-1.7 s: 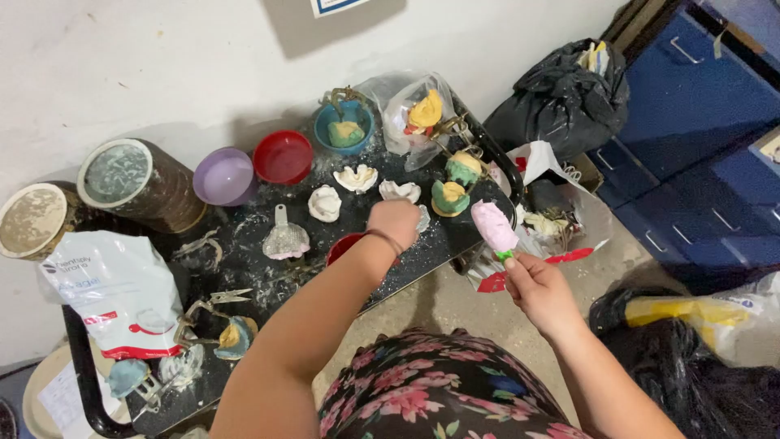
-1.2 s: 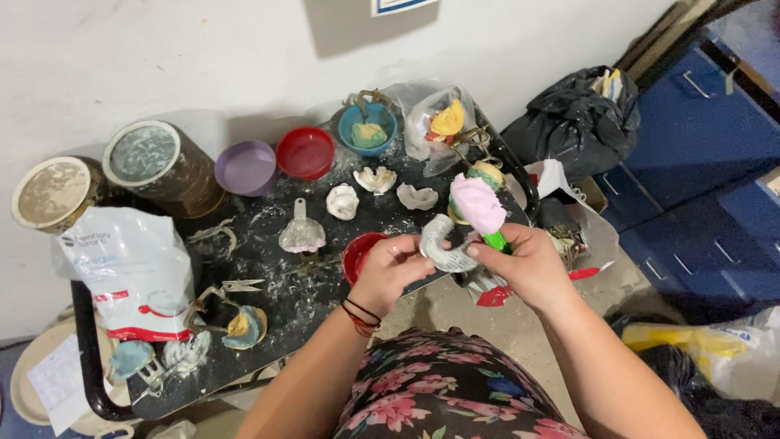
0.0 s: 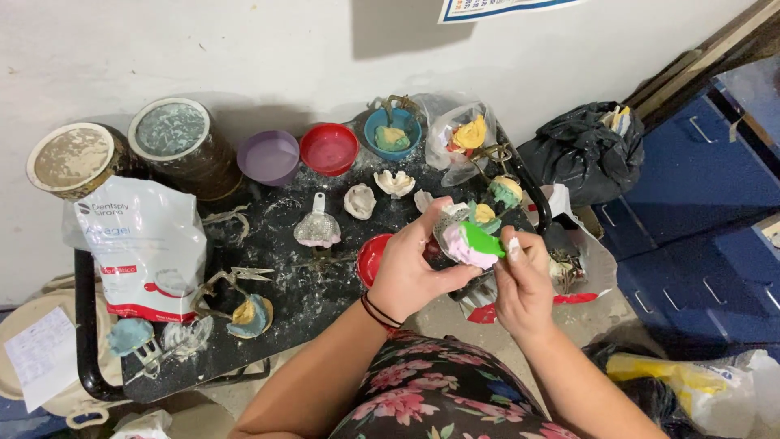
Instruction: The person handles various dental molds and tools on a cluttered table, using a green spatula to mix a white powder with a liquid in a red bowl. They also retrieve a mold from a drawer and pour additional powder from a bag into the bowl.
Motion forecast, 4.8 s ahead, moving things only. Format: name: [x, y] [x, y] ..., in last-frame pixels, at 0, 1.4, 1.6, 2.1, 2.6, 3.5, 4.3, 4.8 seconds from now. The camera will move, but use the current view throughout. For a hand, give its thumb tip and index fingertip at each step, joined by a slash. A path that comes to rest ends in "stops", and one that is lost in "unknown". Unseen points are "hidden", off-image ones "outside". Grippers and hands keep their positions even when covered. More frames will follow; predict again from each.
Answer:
green spatula: [487, 243] [475, 235] [470, 236] [461, 252] [458, 246] [478, 238] [479, 252] [485, 235]
U-shaped perforated metal impression tray: [458, 237] [455, 242] [455, 244] [466, 275] [451, 271] [433, 244] [412, 227] [427, 226]
left hand: [481, 272]/[449, 194] [469, 278]/[440, 202] [471, 279]/[442, 199] [475, 303]/[465, 224] [461, 310]/[451, 222] [445, 272]/[425, 217] [430, 269]/[395, 204] [445, 268]/[413, 202]
right hand: [498, 259]/[500, 233] [509, 250]/[500, 228] [503, 253]/[496, 229] [501, 242]/[487, 236] [498, 241]/[485, 226] [511, 264]/[500, 242] [522, 253]/[494, 241] [489, 263]/[486, 234]

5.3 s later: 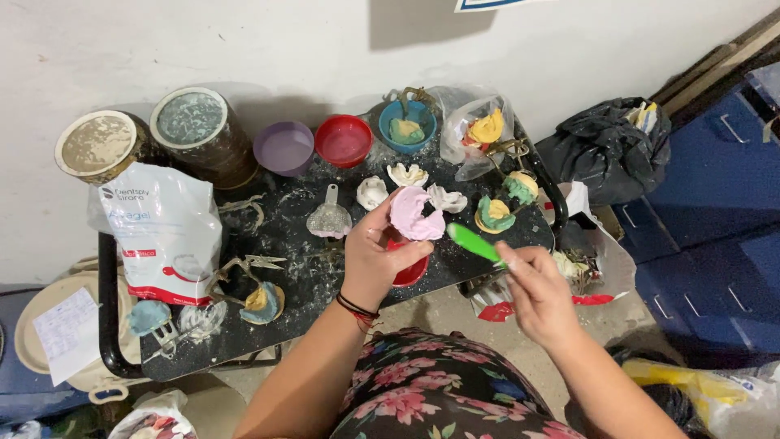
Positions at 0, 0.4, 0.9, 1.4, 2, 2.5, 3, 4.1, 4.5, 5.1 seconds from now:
green spatula: [480, 246] [490, 223] [438, 250] [423, 253] stops
U-shaped perforated metal impression tray: [416, 215] [448, 217] [394, 211] [370, 248] [427, 262] [465, 236] [545, 224] [587, 233] [588, 237] [507, 160]
left hand: [437, 254]/[407, 194] [470, 256]/[435, 193] [421, 243]/[379, 188] [388, 290]/[357, 211] [427, 309]/[428, 223] [474, 286]/[466, 218] [467, 231]/[466, 206] [420, 114]/[408, 97] [420, 114]/[410, 96] [387, 117]/[390, 115]
right hand: [508, 273]/[500, 248] [480, 259]/[486, 223] [456, 276]/[449, 248] [404, 285]/[415, 227] [433, 314]/[497, 203] [470, 281]/[519, 196] [565, 249]/[560, 191] [607, 263]/[604, 205] [609, 268]/[605, 206] [498, 208]/[534, 113]

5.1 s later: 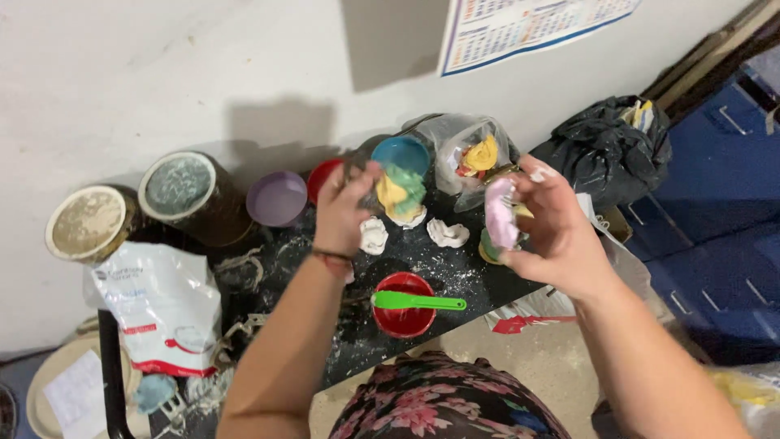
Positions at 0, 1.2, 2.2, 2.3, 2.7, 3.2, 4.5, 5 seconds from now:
U-shaped perforated metal impression tray: [501, 213] [435, 252] [437, 262] [439, 261] [438, 265] [445, 283] [431, 266] [446, 247]
metal articulator with yellow dental cast: [390, 189] [388, 263] [389, 275] [389, 278] [393, 275] [405, 279] [412, 282] [420, 269]
left hand: [372, 174]/[375, 167] [385, 254]/[386, 254] [395, 267]/[387, 271] [395, 268]/[386, 272] [393, 264]/[390, 262] [357, 252]/[370, 245] [359, 247]/[385, 240] [394, 257]/[375, 241]
right hand: [497, 266]/[524, 162] [451, 286]/[413, 216] [449, 293]/[424, 234] [451, 296]/[427, 233] [451, 295]/[430, 229] [461, 306]/[463, 254] [482, 293]/[474, 265] [431, 379]/[498, 296]

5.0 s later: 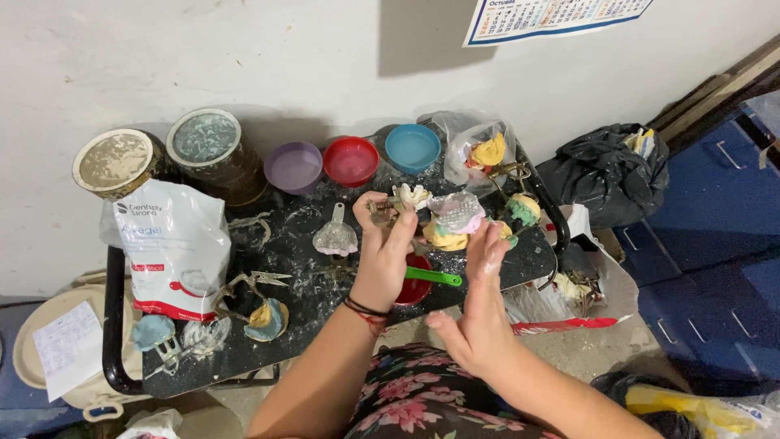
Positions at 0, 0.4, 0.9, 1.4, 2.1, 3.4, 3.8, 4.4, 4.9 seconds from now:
U-shaped perforated metal impression tray: [457, 213] [463, 205] [457, 198] [442, 199] [467, 237] [467, 255] [460, 255] [463, 219] [466, 220]
metal articulator with yellow dental cast: [430, 230] [438, 226] [432, 223] [420, 221] [437, 250] [433, 252] [430, 249] [427, 233] [432, 240]
left hand: [408, 216]/[391, 202] [433, 233]/[400, 214] [454, 240]/[401, 218] [442, 240]/[389, 216] [441, 278]/[424, 243] [428, 286]/[439, 222] [420, 283]/[432, 215] [440, 271]/[406, 214] [447, 264]/[407, 221]
right hand: [434, 317]/[505, 243] [458, 302]/[524, 238] [438, 286]/[508, 231] [443, 288]/[478, 235] [501, 301]/[516, 210] [500, 328]/[477, 239] [486, 320]/[458, 244] [582, 286]/[557, 186] [513, 306]/[536, 206]

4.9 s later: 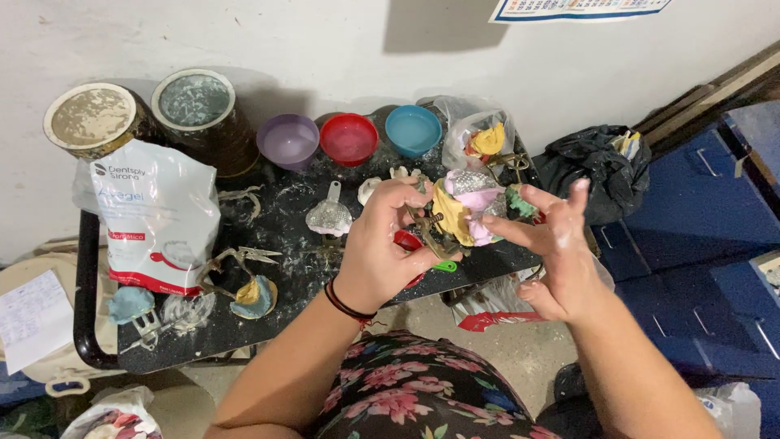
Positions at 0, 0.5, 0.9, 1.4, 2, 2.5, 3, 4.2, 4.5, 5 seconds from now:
U-shaped perforated metal impression tray: [478, 204] [473, 201] [469, 203] [483, 217] [475, 209] [472, 204] [476, 209] [461, 204] [461, 206] [439, 215]
metal articulator with yellow dental cast: [441, 222] [438, 220] [433, 217] [445, 229] [440, 227] [434, 223] [440, 229] [427, 223] [427, 225] [410, 223]
left hand: [455, 248]/[417, 201] [452, 244]/[415, 201] [450, 242]/[403, 193] [457, 255]/[409, 200] [460, 256]/[410, 208] [451, 249]/[401, 205] [455, 251]/[401, 213] [441, 248]/[383, 212] [434, 244]/[379, 208] [387, 201]/[383, 167]
right hand: [520, 291]/[554, 192] [513, 316]/[558, 225] [532, 310]/[591, 244] [500, 321]/[543, 278] [505, 319]/[583, 237] [504, 324]/[593, 267] [465, 321]/[534, 254] [454, 301]/[466, 256] [522, 295]/[533, 267] [519, 273]/[533, 240]

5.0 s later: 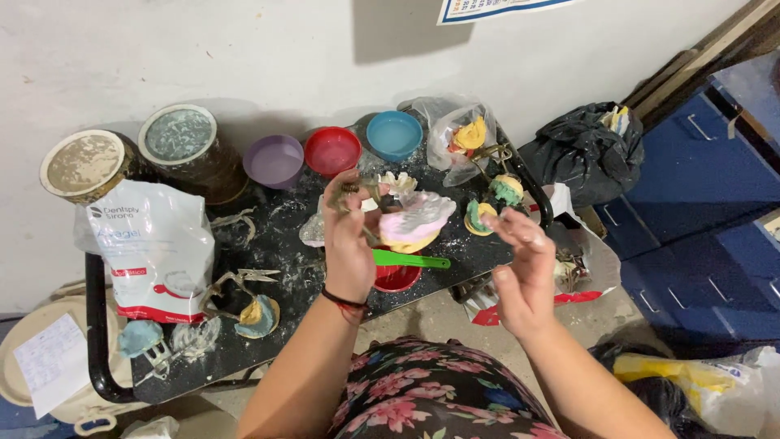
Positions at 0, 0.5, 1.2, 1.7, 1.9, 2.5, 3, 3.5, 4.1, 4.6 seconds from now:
green spatula: [408, 260] [408, 260] [408, 260] [408, 260] [408, 260] [408, 260] [408, 260] [408, 260] [379, 263] [384, 264]
U-shaped perforated metal impression tray: [418, 216] [377, 238] [412, 280] [425, 294] [424, 301] [449, 333] [445, 328] [397, 272] [219, 271] [258, 219]
metal articulator with yellow dental cast: [391, 227] [372, 207] [399, 230] [414, 242] [416, 247] [444, 275] [437, 271] [369, 238] [188, 284] [247, 227]
left hand: [364, 209]/[359, 176] [343, 200]/[387, 204] [379, 221]/[405, 186] [388, 229]/[422, 185] [395, 238]/[435, 192] [434, 282]/[479, 230] [426, 276]/[471, 226] [371, 256]/[384, 198] [199, 286]/[147, 266] [261, 236]/[233, 220]
right hand: [502, 264]/[512, 229] [471, 305]/[468, 250] [427, 360]/[444, 307] [453, 358]/[473, 276] [552, 333]/[479, 266] [574, 263]/[473, 286] [561, 259]/[472, 286] [580, 246]/[516, 212] [422, 289]/[410, 245] [430, 291]/[426, 253]

